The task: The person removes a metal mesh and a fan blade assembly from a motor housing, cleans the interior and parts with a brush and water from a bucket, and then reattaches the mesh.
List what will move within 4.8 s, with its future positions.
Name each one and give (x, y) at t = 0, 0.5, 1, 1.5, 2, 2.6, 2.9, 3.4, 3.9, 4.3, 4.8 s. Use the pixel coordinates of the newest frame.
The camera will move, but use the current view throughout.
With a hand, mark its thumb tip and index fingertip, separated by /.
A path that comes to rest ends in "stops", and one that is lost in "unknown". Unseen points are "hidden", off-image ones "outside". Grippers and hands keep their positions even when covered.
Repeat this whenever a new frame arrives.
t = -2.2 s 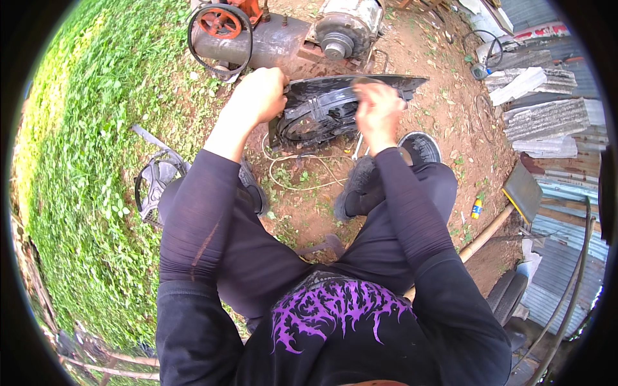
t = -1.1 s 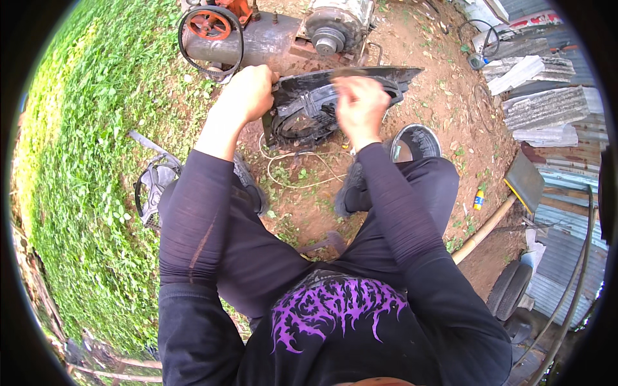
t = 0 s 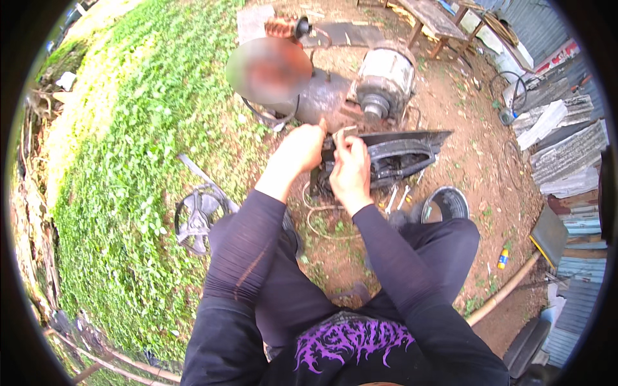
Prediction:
black fan housing assembly: (379, 159) (378, 161) (381, 162) (370, 165) (369, 162) (380, 163) (372, 163) (369, 162) (390, 154) (392, 159) (395, 153)
small brown scrubbing brush: (346, 132) (339, 139) (333, 159) (398, 141) (378, 153) (437, 144) (391, 154) (379, 148) (452, 211) (426, 212) (421, 224)
left hand: (310, 148)/(319, 123) (310, 149)/(325, 135) (311, 147)/(324, 132) (311, 146)/(329, 137) (307, 148)/(322, 135) (312, 150)/(329, 140) (307, 150)/(326, 138) (304, 146)/(323, 137) (353, 152)/(343, 118) (352, 147)/(337, 144) (362, 141)/(350, 130)
right hand: (340, 157)/(337, 136) (342, 154)/(340, 149) (339, 165)/(334, 162) (411, 146)/(404, 137) (397, 157)/(385, 149) (437, 156)/(434, 145) (404, 160)/(398, 146) (390, 150)/(382, 142) (455, 215)/(451, 214) (426, 218)/(425, 219) (427, 218)/(424, 215)

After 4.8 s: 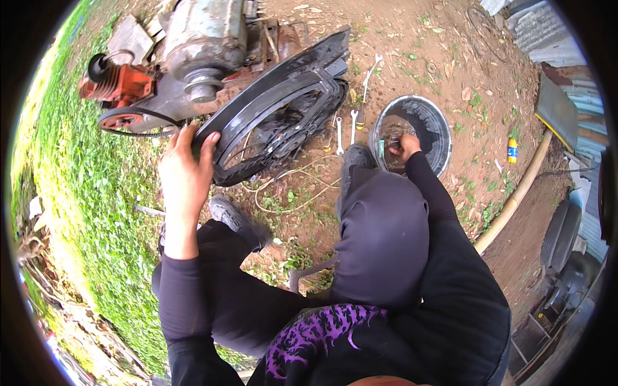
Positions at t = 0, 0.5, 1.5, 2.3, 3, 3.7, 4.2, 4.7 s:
black fan housing assembly: (276, 112) (260, 131) (252, 133) (265, 136) (258, 135) (256, 135) (240, 146) (234, 155)
small brown scrubbing brush: (394, 145) (289, 60) (254, 96) (306, 77) (263, 90) (289, 82) (311, 68) (254, 86)
left hand: (214, 135)/(198, 130) (228, 123)/(205, 122) (201, 142)/(208, 113) (213, 135)/(214, 128) (207, 129)/(206, 121) (215, 134)/(218, 121) (186, 162)/(184, 148) (177, 177)/(173, 148)
right hand: (399, 135)/(395, 132) (295, 62)/(291, 57) (273, 105)/(259, 101) (321, 84)/(309, 79) (283, 104)/(263, 99) (304, 98)/(292, 92) (321, 81)/(318, 70) (267, 96)/(261, 93)

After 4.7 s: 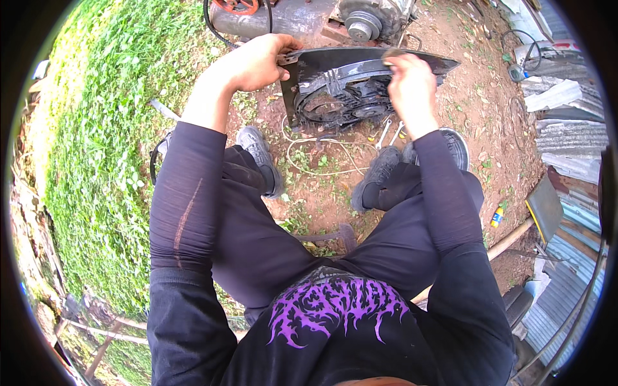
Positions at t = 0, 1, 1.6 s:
small brown scrubbing brush: (391, 55) (388, 43) (368, 45)
right hand: (397, 67)/(390, 62) (395, 51)/(397, 51) (376, 58)/(370, 55)

